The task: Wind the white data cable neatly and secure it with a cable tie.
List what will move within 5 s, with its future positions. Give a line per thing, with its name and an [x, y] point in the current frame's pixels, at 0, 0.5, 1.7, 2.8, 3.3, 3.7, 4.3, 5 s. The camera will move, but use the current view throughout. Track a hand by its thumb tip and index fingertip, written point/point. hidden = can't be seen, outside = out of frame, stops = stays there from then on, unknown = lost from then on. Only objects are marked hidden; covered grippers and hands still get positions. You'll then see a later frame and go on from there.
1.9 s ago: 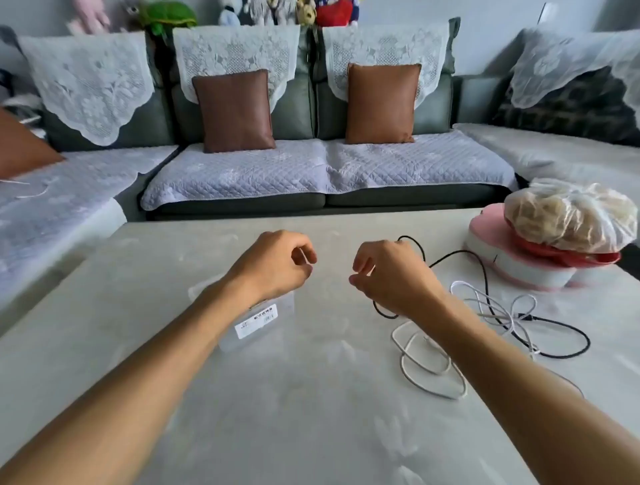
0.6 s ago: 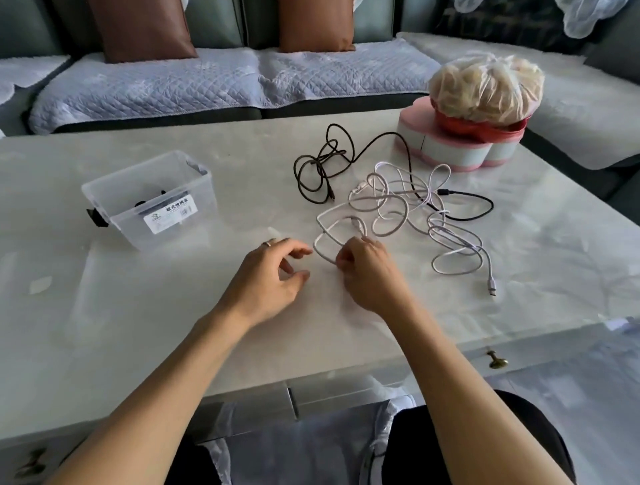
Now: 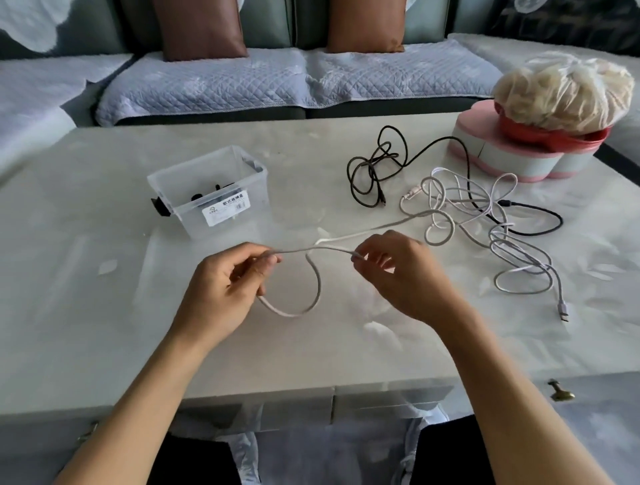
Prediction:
pinkish-white data cable: [325, 248] [283, 266] [316, 204] [264, 224] [239, 245] [255, 257] [247, 286] [240, 252]
left hand: [267, 258]/[274, 263] [203, 279]/[207, 269] [255, 244]/[254, 232] [223, 230]/[219, 219] [182, 175]/[153, 204] [256, 263]/[248, 274] [212, 191]/[204, 211] [183, 192]/[173, 205]
right hand: [351, 261]/[348, 261] [313, 265]/[308, 258] [340, 244]/[333, 262] [277, 255]/[298, 276] [271, 252]/[280, 256] [267, 249]/[283, 264] [315, 262]/[331, 279] [301, 259]/[315, 278]

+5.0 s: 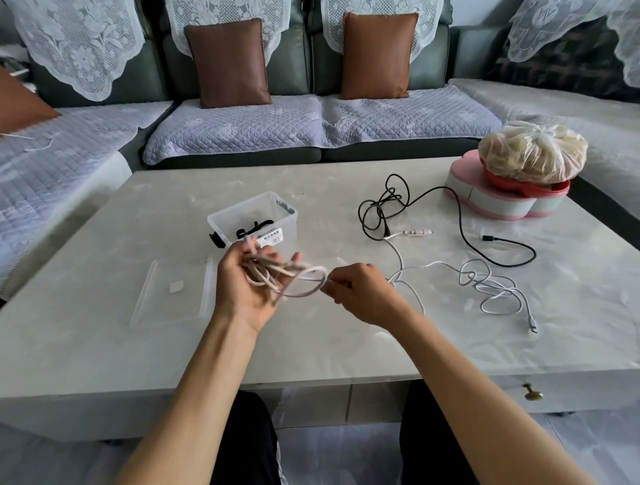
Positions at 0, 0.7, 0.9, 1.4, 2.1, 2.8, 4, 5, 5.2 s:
pinkish-white data cable: [285, 277] [345, 313] [349, 311] [324, 313] [358, 333] [350, 286] [314, 262] [313, 286] [313, 286]
left hand: [255, 238]/[254, 248] [355, 286]/[362, 307] [364, 265]/[364, 299] [330, 279]/[329, 294] [372, 310]/[365, 293] [343, 256]/[354, 254] [293, 236]/[301, 234] [225, 228]/[213, 232] [227, 230]/[218, 235]
right hand: [328, 283]/[338, 296] [355, 294]/[365, 297] [359, 291]/[368, 303] [361, 286]/[363, 289] [408, 318]/[387, 291] [423, 263]/[426, 248] [344, 243]/[339, 252] [297, 215]/[293, 213] [283, 214]/[288, 209]

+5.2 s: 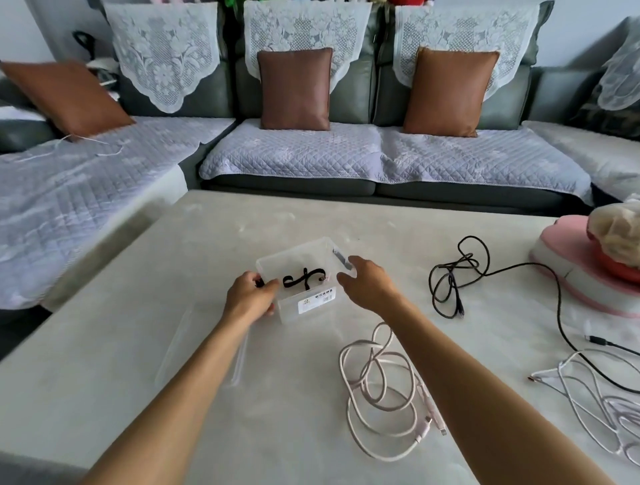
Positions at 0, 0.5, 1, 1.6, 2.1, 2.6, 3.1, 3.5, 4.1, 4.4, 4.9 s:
pinkish-white data cable: [386, 390] [386, 390] [386, 390] [386, 390] [386, 390] [386, 390] [386, 390] [386, 390] [386, 390] [382, 393] [399, 410]
clear plastic box: [304, 278] [221, 286] [185, 317] [181, 296] [192, 308] [186, 308] [269, 257] [309, 273] stops
bunch of black cable ties: [304, 278] [225, 280] [194, 323] [183, 308] [222, 318] stops
left hand: [275, 281]/[263, 283] [187, 298]/[164, 282] [152, 339]/[126, 320] [147, 319]/[123, 301] [148, 352]/[165, 340] [132, 354]/[159, 341] [241, 275]/[228, 272] [270, 272]/[266, 270] [317, 363]/[323, 359] [360, 359]/[363, 360] [390, 396]/[403, 375]
right hand: [341, 274]/[346, 265] [272, 287]/[269, 281] [176, 333]/[206, 295] [211, 305]/[204, 291] [246, 296]/[236, 303] [245, 297]/[234, 299] [325, 271]/[323, 265] [364, 296]/[356, 299] [419, 370]/[413, 360] [411, 386]/[404, 367] [421, 392]/[416, 371]

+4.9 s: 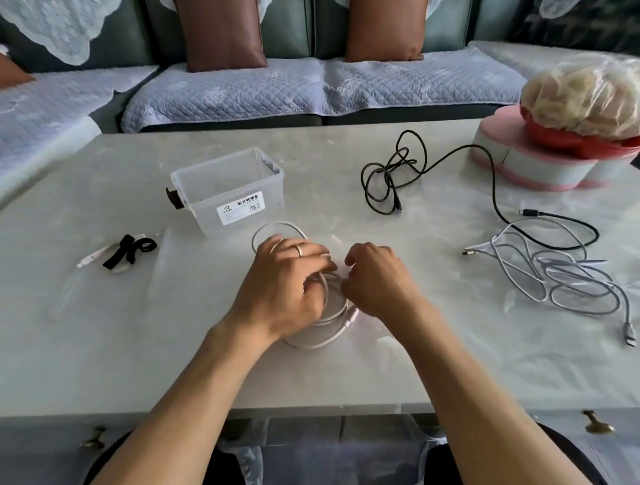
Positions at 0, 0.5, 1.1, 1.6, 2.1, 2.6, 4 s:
pinkish-white data cable: [328, 298] [324, 275] [309, 281] [316, 376] outside [300, 451] hidden
left hand: [312, 280]/[331, 265] [328, 238]/[336, 214] [305, 274]/[300, 255] [288, 357]/[319, 366] [307, 424]/[365, 436] [310, 387]/[350, 368] unknown
right hand: [353, 281]/[350, 265] [351, 214]/[347, 220] [345, 247]/[347, 260] [355, 333]/[360, 355] [429, 375]/[422, 408] [401, 313]/[390, 326] unknown

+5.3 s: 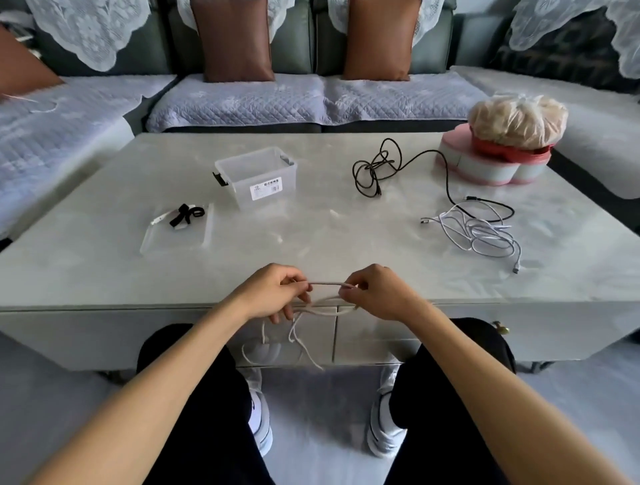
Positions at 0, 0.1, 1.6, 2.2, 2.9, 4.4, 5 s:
pinkish-white data cable: [312, 305] [311, 344] [326, 195] [319, 202] [332, 216] [333, 219] [320, 214]
left hand: [305, 289]/[309, 297] [308, 296]/[312, 304] [303, 178]/[305, 177] [281, 172]/[295, 175] [313, 193]/[319, 195] [325, 199]/[330, 209] [306, 200]/[316, 207]
right hand: [343, 293]/[352, 304] [345, 297]/[357, 310] [319, 206]/[326, 203] [326, 217]/[332, 217] [347, 185]/[348, 176] [350, 196]/[342, 186] [334, 205]/[325, 197]

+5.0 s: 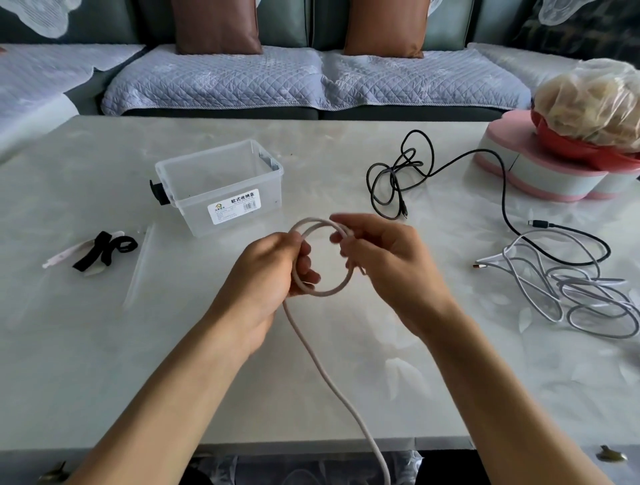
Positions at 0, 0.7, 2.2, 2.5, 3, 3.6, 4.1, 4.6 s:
pinkish-white data cable: [320, 262] [307, 277] [266, 237] [242, 235] [309, 234] [300, 244] [309, 271] [314, 271]
left hand: [295, 236]/[313, 252] [304, 212]/[316, 253] [226, 178]/[240, 191] [179, 178]/[192, 189] [271, 200]/[281, 202] [272, 208]/[287, 205] [295, 239]/[321, 221] [292, 265]/[323, 248]
right hand: [345, 247]/[328, 233] [336, 248]/[313, 247] [282, 310]/[274, 303] [331, 294]/[333, 303] [338, 224]/[338, 240] [305, 234]/[295, 224] [312, 235]/[338, 228] [339, 241]/[330, 232]

